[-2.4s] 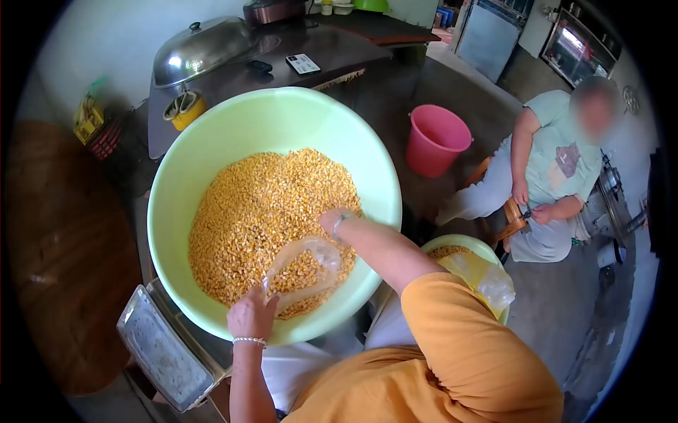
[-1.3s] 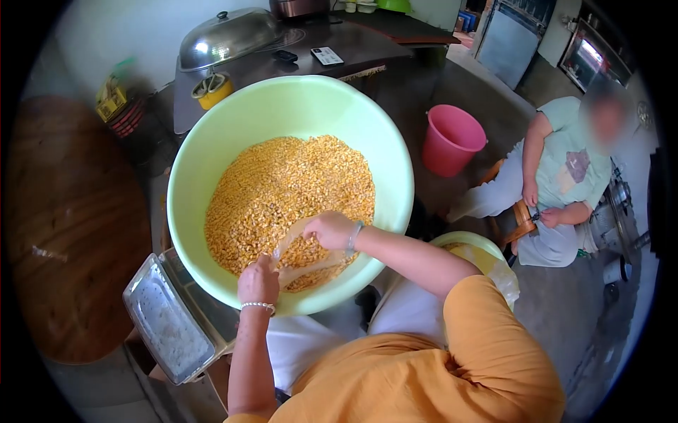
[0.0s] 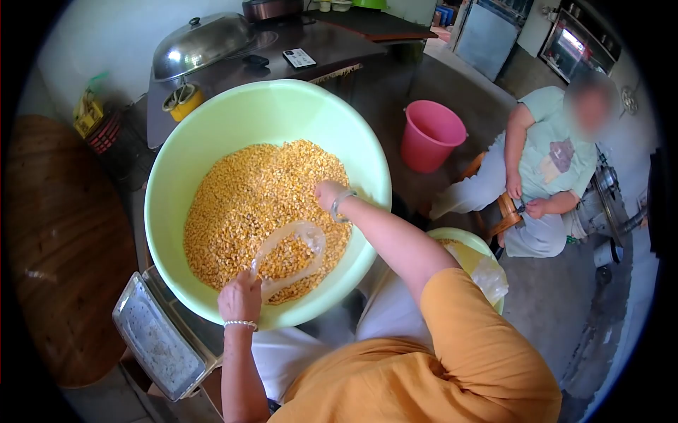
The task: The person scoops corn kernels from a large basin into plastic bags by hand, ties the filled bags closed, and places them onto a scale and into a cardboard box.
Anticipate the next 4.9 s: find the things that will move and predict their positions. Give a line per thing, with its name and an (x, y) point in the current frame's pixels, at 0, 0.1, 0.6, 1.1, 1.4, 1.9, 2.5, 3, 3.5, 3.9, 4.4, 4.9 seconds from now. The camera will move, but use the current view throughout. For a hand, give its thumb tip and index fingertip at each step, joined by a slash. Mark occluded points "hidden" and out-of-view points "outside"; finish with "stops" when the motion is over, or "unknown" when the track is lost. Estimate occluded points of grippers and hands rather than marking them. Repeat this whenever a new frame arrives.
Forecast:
right hand: (322, 200)/(318, 198) (320, 213)/(318, 211) (304, 246)/(303, 240) (317, 221)/(321, 222) (297, 197)/(302, 203) (254, 271)/(251, 271) (312, 219)/(309, 222) (307, 232)/(313, 234) stops

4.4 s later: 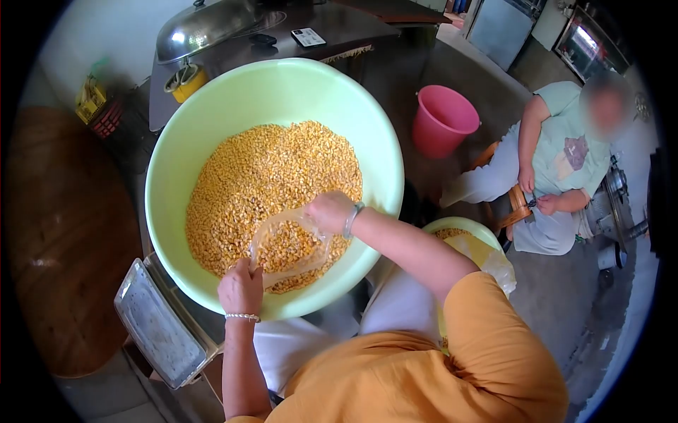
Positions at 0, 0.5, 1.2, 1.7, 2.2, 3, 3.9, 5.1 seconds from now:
right hand: (311, 219)/(315, 220) (314, 219)/(319, 221) (313, 219)/(319, 220) (312, 220)/(316, 222) (306, 177)/(309, 174) (318, 184)/(322, 187) (278, 225)/(277, 227) (287, 265)/(282, 264)

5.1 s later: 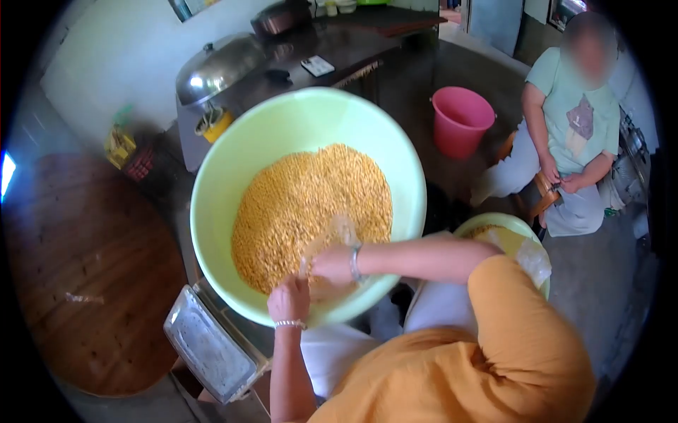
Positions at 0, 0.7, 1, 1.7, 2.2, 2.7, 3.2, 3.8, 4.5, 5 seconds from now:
clear plastic bag of corn kernels: (329, 254) (328, 256) (327, 259) (325, 257) (319, 265) (323, 261) (323, 253) (322, 256) (318, 267) (319, 264)
left hand: (302, 280)/(298, 287) (309, 280)/(294, 278) (302, 280)/(281, 253) (308, 278)/(288, 263) (301, 289)/(286, 262) (305, 290)/(294, 266) (314, 283)/(303, 265) (308, 281)/(298, 285) stops
right hand: (328, 275)/(324, 275) (348, 214)/(349, 206) (347, 224)/(349, 218) (320, 198)/(333, 207) (299, 254)/(304, 255) (363, 263)/(360, 270) (359, 214)/(362, 210) (358, 234)/(360, 231) (304, 260)/(313, 260) (316, 229)/(308, 234)

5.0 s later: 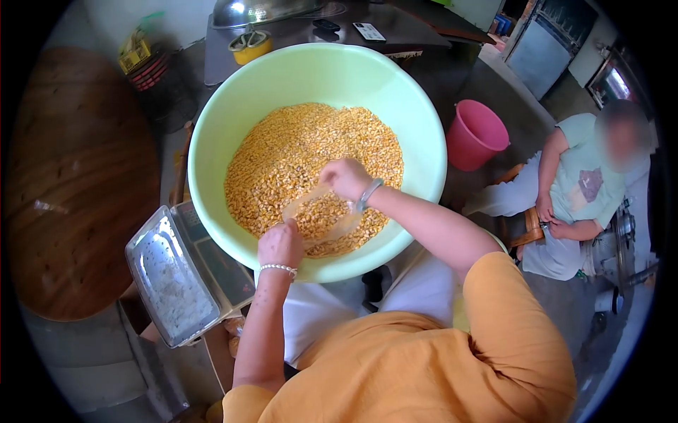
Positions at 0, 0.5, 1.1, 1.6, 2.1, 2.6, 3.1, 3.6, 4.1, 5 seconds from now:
left hand: (292, 232)/(290, 233) (304, 233)/(295, 238) (302, 233)/(294, 234) (290, 235)/(285, 204) (289, 236)/(283, 201) (292, 231)/(292, 226) (296, 233)/(292, 226) (295, 233)/(290, 229) (292, 234)/(287, 215) (306, 234)/(300, 233)
right hand: (331, 179)/(322, 182) (361, 198)/(365, 195) (361, 191)/(364, 190) (336, 176)/(344, 183) (315, 194)/(308, 197) (364, 176)/(367, 175) (356, 195)/(363, 192) (343, 158)/(347, 169) (294, 204)/(291, 205) (364, 205)/(364, 203)

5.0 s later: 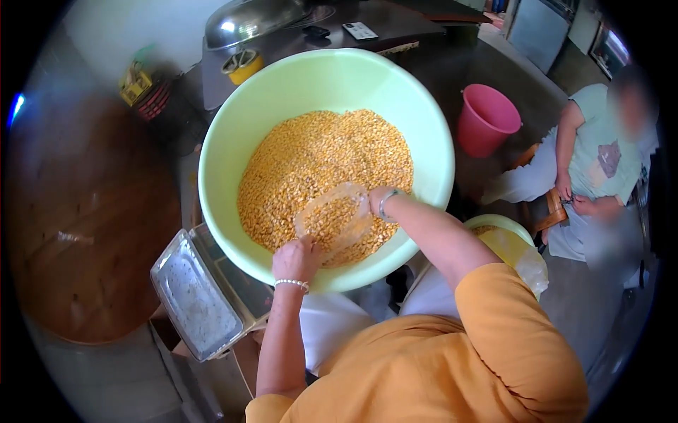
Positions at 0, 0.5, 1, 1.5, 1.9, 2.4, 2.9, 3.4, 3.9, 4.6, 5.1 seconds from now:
clear plastic bag of corn kernels: (333, 220) (332, 222) (330, 231) (331, 221) (331, 217) (323, 220) (314, 217) (326, 225) (320, 217) (317, 214) (320, 224)
left hand: (317, 245)/(312, 245) (310, 243)/(306, 247) (302, 242)/(302, 234) (305, 242)/(296, 239) (292, 239)/(291, 226) (305, 232)/(290, 224) (275, 214)/(276, 218) (308, 237)/(300, 226) (287, 221)/(292, 224) (293, 213)/(293, 225) (303, 223)/(301, 232)
right hand: (375, 208)/(377, 206) (363, 182)/(369, 186) (306, 222)/(308, 223) (350, 191)/(355, 192) (360, 182)/(361, 184) (349, 204)/(354, 200) (347, 202)/(347, 204) (339, 211)/(348, 205) (348, 197)/(350, 201) (343, 185)/(347, 198) (338, 191)/(345, 199)

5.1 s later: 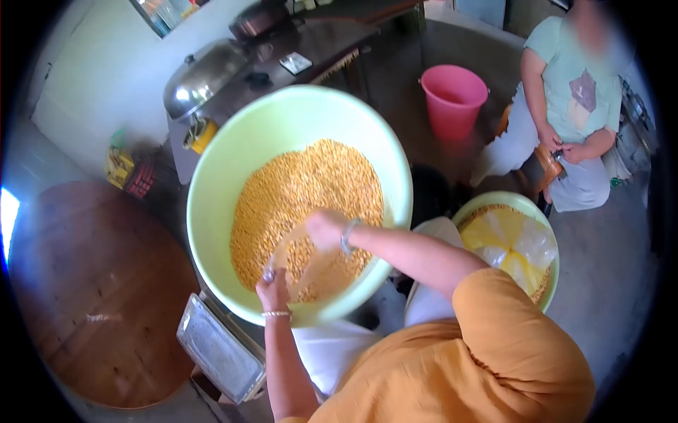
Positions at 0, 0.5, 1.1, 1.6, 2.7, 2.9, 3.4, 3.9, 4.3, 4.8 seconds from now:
clear plastic bag of corn kernels: (304, 262) (300, 255) (267, 256) (201, 351) (217, 356) (217, 351) (217, 357) stops
left hand: (283, 268)/(283, 276) (283, 267)/(283, 275) (226, 274)/(229, 276) (166, 367)/(169, 371) (211, 375)/(210, 367) (220, 363)/(221, 356) (228, 341)/(224, 336) (308, 270)/(301, 270) (306, 270)/(300, 278) (267, 254)/(270, 256)
right hand: (309, 229)/(318, 235) (315, 226)/(320, 232) (252, 223)/(256, 228) (192, 334)/(193, 336) (224, 347)/(216, 354) (236, 347)/(226, 352) (326, 235)/(319, 234) (342, 250)/(341, 248) (340, 251)/(341, 250) (332, 246)/(330, 247)

